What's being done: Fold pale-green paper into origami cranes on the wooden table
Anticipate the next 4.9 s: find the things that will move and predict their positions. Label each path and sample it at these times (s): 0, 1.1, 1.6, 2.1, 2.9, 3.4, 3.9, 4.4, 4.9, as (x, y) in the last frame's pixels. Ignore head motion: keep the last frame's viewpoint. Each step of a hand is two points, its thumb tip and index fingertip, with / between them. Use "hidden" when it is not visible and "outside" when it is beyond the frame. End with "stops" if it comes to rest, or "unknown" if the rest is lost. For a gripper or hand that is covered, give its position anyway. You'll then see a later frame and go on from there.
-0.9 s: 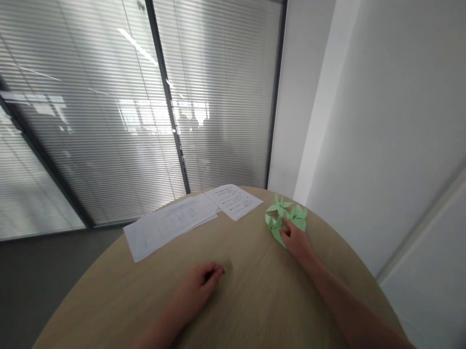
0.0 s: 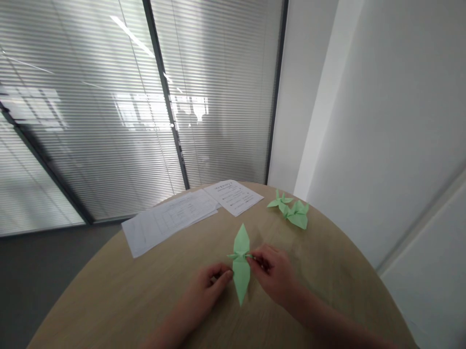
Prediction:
pale-green origami paper crane: (241, 260) (235, 274) (236, 278) (237, 277) (235, 276) (228, 263) (232, 265) (229, 267) (230, 271)
left hand: (232, 271)/(233, 282) (229, 270)/(230, 268) (230, 266)/(230, 272) (230, 266)/(230, 275) (238, 281)/(239, 271) (233, 268)/(227, 253) (235, 272)/(240, 273) (236, 272)/(235, 277) (235, 274)/(223, 275)
right hand: (249, 257)/(250, 265) (247, 267)/(246, 272) (244, 266)/(245, 273) (243, 264)/(246, 273) (243, 264)/(244, 273) (235, 285)/(244, 283) (239, 272)/(244, 272) (238, 277)/(235, 276) (240, 274)/(243, 260)

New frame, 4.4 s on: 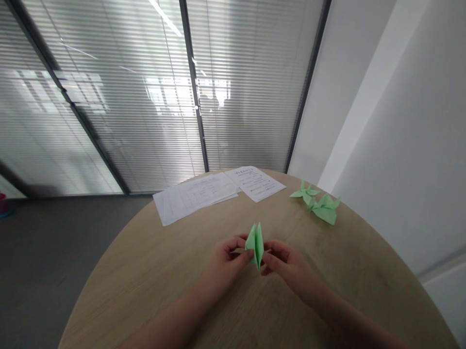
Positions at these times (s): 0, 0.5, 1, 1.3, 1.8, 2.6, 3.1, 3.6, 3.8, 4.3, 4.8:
pale-green origami paper crane: (255, 245) (254, 249) (256, 247) (259, 248) (257, 258) (261, 261) (263, 261) (259, 259) (261, 252) (259, 260) (262, 256)
left hand: (258, 252)/(255, 256) (255, 253)/(243, 252) (253, 250)/(251, 244) (254, 250)/(256, 261) (252, 254)/(247, 241) (248, 255)/(252, 256) (252, 259)/(260, 252) (255, 256)/(259, 253) (257, 256)/(261, 261) (258, 251)/(254, 266) (257, 250)/(258, 260)
right hand: (260, 256)/(255, 255) (261, 254)/(264, 242) (263, 256)/(258, 264) (266, 255)/(260, 258) (262, 257)/(262, 233) (265, 257)/(271, 258) (265, 253)/(269, 247) (264, 255)/(262, 255) (266, 251)/(263, 250) (260, 254)/(259, 261) (262, 249)/(259, 252)

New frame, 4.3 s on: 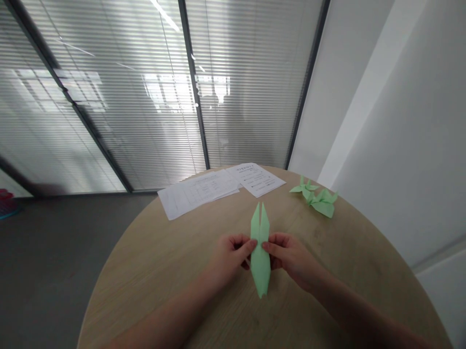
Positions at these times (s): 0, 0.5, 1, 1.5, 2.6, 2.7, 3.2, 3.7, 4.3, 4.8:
pale-green origami paper crane: (260, 249) (262, 246) (260, 246) (258, 242) (259, 244) (260, 243) (252, 226) (248, 224) (248, 222) (243, 223)
left hand: (258, 241)/(255, 255) (258, 240)/(258, 250) (255, 242)/(255, 247) (254, 242)/(252, 242) (259, 243)/(246, 245) (261, 243)/(247, 246) (258, 240)/(250, 245) (254, 238)/(248, 241) (254, 238)/(248, 243) (248, 231)/(243, 237)
right hand: (261, 244)/(260, 251) (262, 239)/(259, 243) (263, 240)/(260, 243) (260, 245)/(259, 244) (263, 240)/(263, 244) (264, 238)/(264, 242) (265, 239)/(263, 244) (263, 243)/(262, 246) (262, 244)/(266, 245) (255, 259)/(264, 242)

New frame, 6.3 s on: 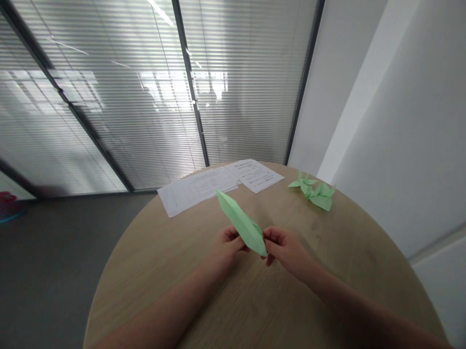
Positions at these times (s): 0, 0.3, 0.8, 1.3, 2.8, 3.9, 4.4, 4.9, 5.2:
pale-green origami paper crane: (243, 224) (248, 223) (260, 230) (269, 225) (275, 221) (257, 236) (254, 232) (252, 238) (249, 238)
left hand: (254, 234)/(256, 237) (253, 233)/(255, 236) (260, 241)/(253, 244) (262, 250)/(257, 245) (253, 237)/(250, 227) (258, 241)/(247, 235) (252, 231)/(246, 230) (250, 240)/(241, 233) (250, 244)/(240, 237)
right hand: (257, 241)/(257, 245) (253, 249)/(249, 256) (264, 229)/(259, 228) (269, 223)/(266, 225) (274, 219)/(270, 225) (259, 234)/(261, 239) (258, 231)/(259, 225) (258, 236)/(263, 236) (260, 238)/(266, 238)

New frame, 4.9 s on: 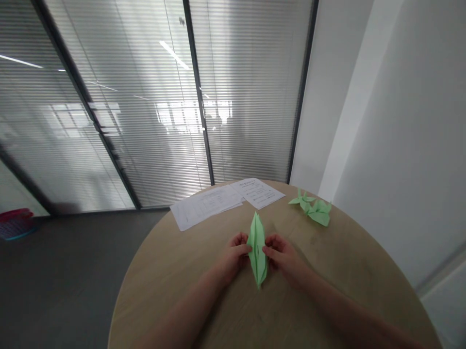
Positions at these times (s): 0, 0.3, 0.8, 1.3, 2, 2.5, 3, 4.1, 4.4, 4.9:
pale-green origami paper crane: (257, 248) (254, 248) (256, 247) (257, 245) (260, 242) (261, 241) (262, 245) (262, 258) (265, 260) (264, 250)
left hand: (255, 250)/(247, 244) (255, 253)/(246, 248) (256, 252)/(250, 249) (254, 252)/(252, 249) (251, 241)/(247, 241) (254, 242)/(252, 248) (253, 250)/(260, 233) (252, 249)/(259, 249) (254, 250)/(259, 250) (246, 245)/(250, 246)
right hand: (262, 246)/(267, 247) (263, 247)/(270, 248) (261, 245)/(256, 243) (264, 245)/(257, 244) (266, 243)/(264, 249) (267, 246)/(272, 250) (265, 248)/(272, 252) (265, 246)/(269, 255) (266, 246)/(270, 254) (271, 238)/(275, 245)

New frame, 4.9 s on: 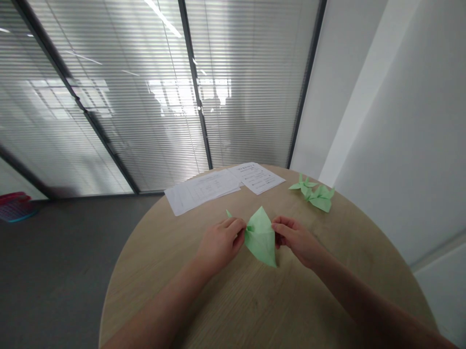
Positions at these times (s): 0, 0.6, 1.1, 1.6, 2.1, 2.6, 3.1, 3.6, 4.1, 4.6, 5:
pale-green origami paper crane: (261, 238) (263, 236) (263, 232) (260, 223) (268, 233) (262, 240) (261, 239) (259, 236) (257, 227) (263, 243) (266, 240)
left hand: (242, 233)/(246, 233) (234, 230)/(245, 226) (236, 223)/(242, 224) (239, 222)/(241, 227) (245, 231)/(241, 246) (247, 230)/(250, 237) (239, 230)/(245, 228) (244, 228)/(244, 235) (238, 222)/(238, 224) (239, 243)/(242, 245) (239, 248)/(252, 239)
right hand: (269, 225)/(273, 232) (274, 220)/(274, 225) (278, 216)/(272, 220) (272, 227)/(270, 210) (272, 237)/(268, 233) (266, 238)/(263, 238) (267, 237)/(263, 240) (270, 237)/(266, 241) (270, 234)/(265, 235) (266, 236)/(259, 222) (269, 228)/(265, 237)

